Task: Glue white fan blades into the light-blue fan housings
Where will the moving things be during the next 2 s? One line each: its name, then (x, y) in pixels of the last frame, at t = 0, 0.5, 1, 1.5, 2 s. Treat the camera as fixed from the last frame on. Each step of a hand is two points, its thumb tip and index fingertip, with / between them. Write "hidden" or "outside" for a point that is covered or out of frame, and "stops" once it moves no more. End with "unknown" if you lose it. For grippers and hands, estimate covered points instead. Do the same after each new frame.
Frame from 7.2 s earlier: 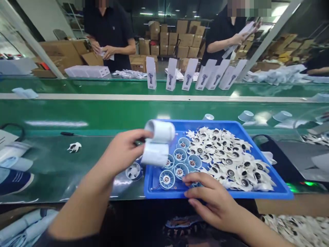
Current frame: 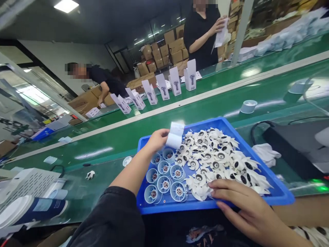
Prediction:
second pair of light-blue fan housings: (175, 136) (164, 144) (165, 143) (174, 146) (174, 147)
left hand: (173, 136)/(171, 135) (161, 144)/(162, 143) (163, 143)/(161, 143) (171, 147)/(169, 146) (172, 148)/(169, 146)
right hand: (222, 201)/(213, 197) (217, 204)/(208, 198) (181, 166)/(174, 158) (195, 162)/(191, 154) (184, 157)/(185, 151)

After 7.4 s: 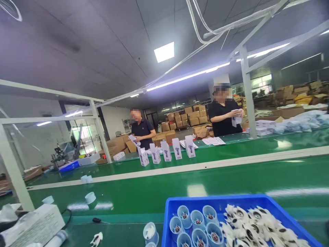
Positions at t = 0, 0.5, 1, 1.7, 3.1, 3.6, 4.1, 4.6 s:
bunch of light-blue fan housings with red wire: hidden hidden (160, 220) (201, 191) (213, 206) (202, 197) (227, 220) (235, 236)
pile of white fan blades: (254, 228) (254, 228) (254, 228) outside outside outside outside outside

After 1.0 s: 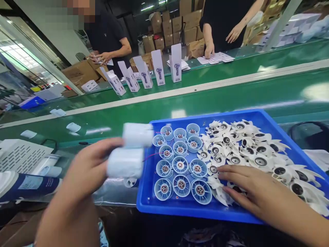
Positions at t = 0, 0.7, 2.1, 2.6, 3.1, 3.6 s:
bunch of light-blue fan housings with red wire: (132, 150) (187, 116) (198, 129) (187, 122) (210, 138) (210, 147)
pile of white fan blades: (249, 154) (245, 158) (236, 162) (240, 167) (241, 168) (238, 165)
left hand: (132, 149)/(138, 141) (190, 124)/(185, 115) (202, 134)/(194, 125) (189, 129)/(180, 120) (213, 139)/(208, 137) (201, 146)/(201, 146)
right hand: (228, 185)/(218, 177) (227, 182)/(212, 179) (221, 175)/(228, 173) (208, 155)/(202, 148) (214, 152)/(212, 148) (214, 153)/(208, 149)

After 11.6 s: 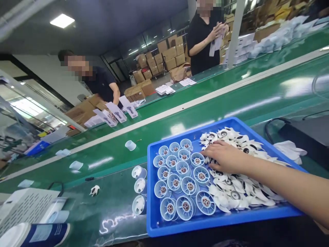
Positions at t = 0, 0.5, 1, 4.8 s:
third pair of light-blue fan housings: hidden (179, 127) (168, 152) hidden

